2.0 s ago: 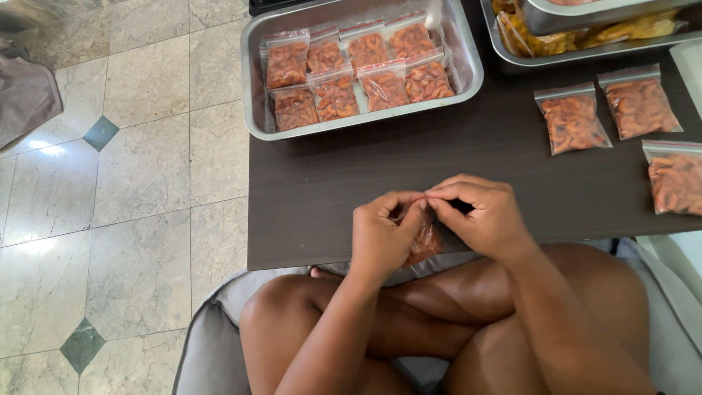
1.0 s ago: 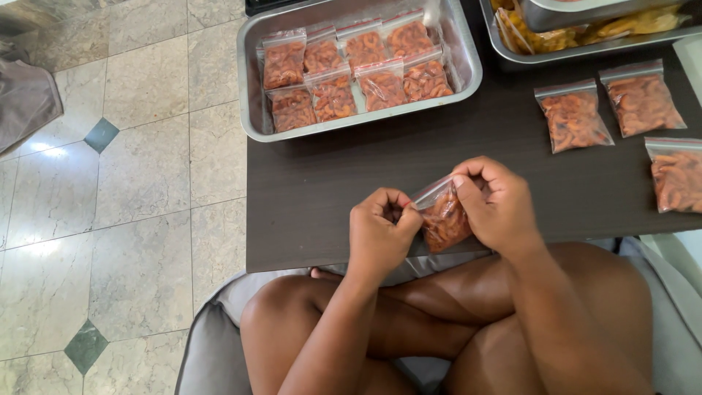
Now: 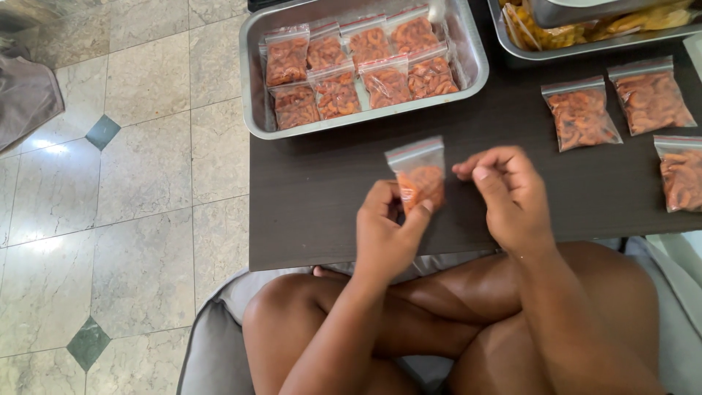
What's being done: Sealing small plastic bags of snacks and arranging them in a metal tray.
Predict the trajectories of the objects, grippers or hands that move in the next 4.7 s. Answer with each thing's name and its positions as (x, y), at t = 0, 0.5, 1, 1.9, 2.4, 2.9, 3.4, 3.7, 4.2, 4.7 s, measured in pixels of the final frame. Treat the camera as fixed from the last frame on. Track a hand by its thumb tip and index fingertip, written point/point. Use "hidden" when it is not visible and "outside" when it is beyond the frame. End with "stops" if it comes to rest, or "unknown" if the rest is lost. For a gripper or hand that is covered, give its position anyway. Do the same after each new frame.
small zip bag of orange snacks: (419, 178) (423, 181) (413, 185) (437, 183) (429, 177) (427, 180) (421, 183) (406, 179) (426, 185) (399, 194)
left hand: (425, 205)/(413, 201) (404, 198)/(408, 188) (414, 191)/(413, 198) (437, 215)/(408, 163) (419, 205)/(397, 166) (415, 199)/(421, 203) (449, 213)/(425, 184) (411, 196)/(396, 170) (432, 206)/(420, 192) (423, 198)/(414, 196)
right hand: (476, 169)/(478, 166) (438, 199)/(443, 209) (429, 212)/(450, 208) (447, 206)/(476, 179) (441, 199)/(458, 190) (451, 205)/(471, 174) (423, 223)/(427, 196) (446, 198)/(447, 167) (446, 192)/(453, 185) (435, 212)/(435, 186)

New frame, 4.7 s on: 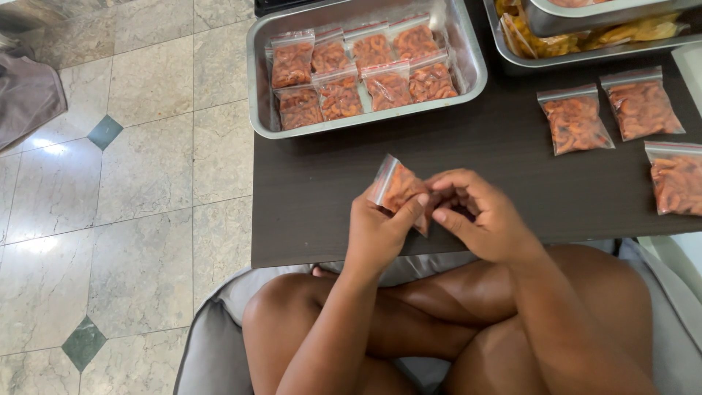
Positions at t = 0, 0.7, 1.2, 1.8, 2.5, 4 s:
small zip bag of orange snacks: (403, 193) (413, 198) (422, 204) (429, 185) (306, 43) (342, 69)
dark brown folding lap table: (486, 137) (486, 137) (486, 137) (486, 137) (486, 137) (467, 154)
left hand: (425, 198)/(417, 195) (403, 192)/(403, 176) (410, 184)/(407, 192) (397, 185)/(396, 181) (420, 209)/(414, 203) (327, 240)/(307, 235)
right hand: (437, 212)/(437, 186) (437, 221)/(424, 201) (444, 218)/(425, 197) (453, 189)/(445, 194) (330, 39)/(320, 51) outside

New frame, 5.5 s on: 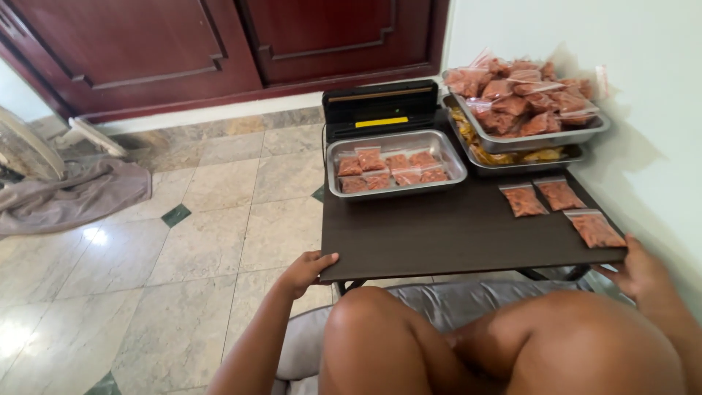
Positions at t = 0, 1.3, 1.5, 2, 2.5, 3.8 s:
small zip bag of orange snacks: (523, 200) (523, 200) (523, 200) (523, 200) (505, 204) (443, 243)
dark brown folding lap table: (461, 206) (459, 203) (456, 203) (465, 200) (472, 195) (472, 195)
left hand: (338, 255)/(340, 262) (346, 258)/(352, 265) (341, 257)/(346, 261) (340, 256)/(350, 258) (353, 244)/(346, 243) (442, 231)/(432, 218)
right hand: (627, 232)/(610, 235) (615, 230)/(609, 232) (618, 232)/(614, 234) (640, 236)/(635, 224) (503, 217)/(507, 203) (456, 232)/(455, 221)

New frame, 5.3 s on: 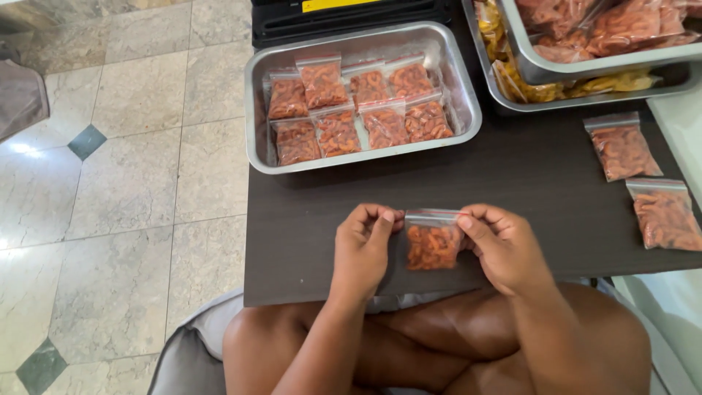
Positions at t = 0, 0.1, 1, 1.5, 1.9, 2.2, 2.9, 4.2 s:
small zip bag of orange snacks: (432, 240) (431, 241) (424, 238) (431, 232) (425, 250) (433, 244) (429, 232) (437, 259)
left hand: (393, 219)/(398, 218) (400, 224)/(400, 219) (423, 246)/(430, 229) (418, 236)/(416, 226) (412, 224)/(413, 232) (427, 250)/(423, 233) (407, 244)/(407, 228) (427, 232)/(425, 245)
right hand: (458, 222)/(450, 221) (460, 221)/(452, 221) (437, 252)/(436, 229) (438, 244)/(439, 229) (430, 259)/(432, 256) (442, 245)/(437, 247) (455, 240)/(464, 203) (449, 239)/(454, 206)

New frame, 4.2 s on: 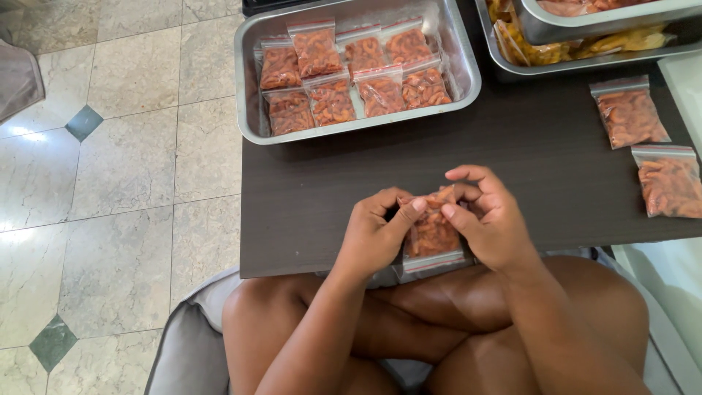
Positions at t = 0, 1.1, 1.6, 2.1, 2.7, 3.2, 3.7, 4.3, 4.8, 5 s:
small zip bag of orange snacks: (432, 229) (426, 208) (428, 222) (415, 216) (418, 210) (448, 207) (415, 196) (427, 212) (421, 209) (410, 176)
left hand: (421, 200)/(419, 213) (420, 214)/(405, 194) (423, 219)/(421, 204) (408, 196)/(409, 200) (414, 225)/(407, 180) (387, 186)/(385, 207) (421, 205)/(407, 204) (437, 208)/(430, 208) (431, 204)/(415, 213) (392, 197)/(361, 158)
right hand: (445, 208)/(450, 174) (444, 209)/(456, 163) (450, 211)/(452, 169) (428, 230)/(438, 168) (426, 229)/(422, 202) (453, 219)/(459, 208) (446, 225)/(438, 217) (443, 218)/(456, 216) (430, 222)/(440, 211) (423, 188)/(430, 168)

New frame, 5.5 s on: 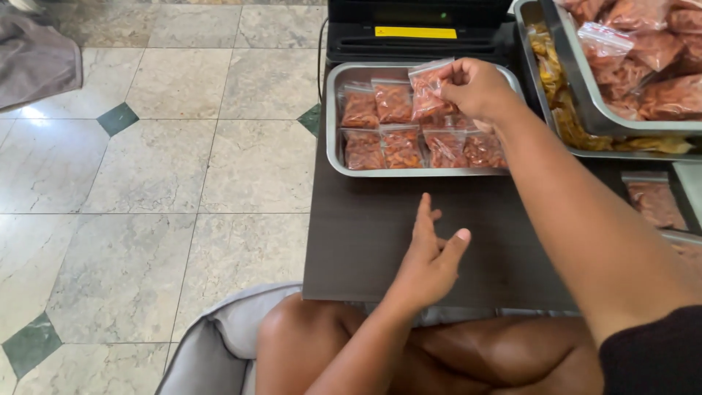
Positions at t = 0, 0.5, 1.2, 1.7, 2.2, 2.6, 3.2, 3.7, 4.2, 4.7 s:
small zip bag of orange snacks: (686, 250) (686, 250) (678, 261) (468, 235) (451, 238) (454, 245) (449, 235) (469, 245) (477, 239) (489, 113)
left hand: (463, 233)/(421, 197) (461, 238)/(423, 199) (465, 238)/(463, 242) (447, 235)/(435, 219) (445, 250)/(430, 202) (446, 259)/(438, 237) (451, 231)/(445, 217) (458, 231)/(444, 215) (471, 239)/(458, 221) (444, 224)/(427, 202)
right hand: (436, 92)/(440, 85) (427, 122)/(427, 105) (680, 269)/(672, 262) (476, 246)/(478, 247) (466, 249)/(460, 239) (468, 253)/(475, 225) (492, 249)/(498, 223) (482, 254)/(488, 250) (484, 250)/(485, 234) (500, 128)/(498, 114)

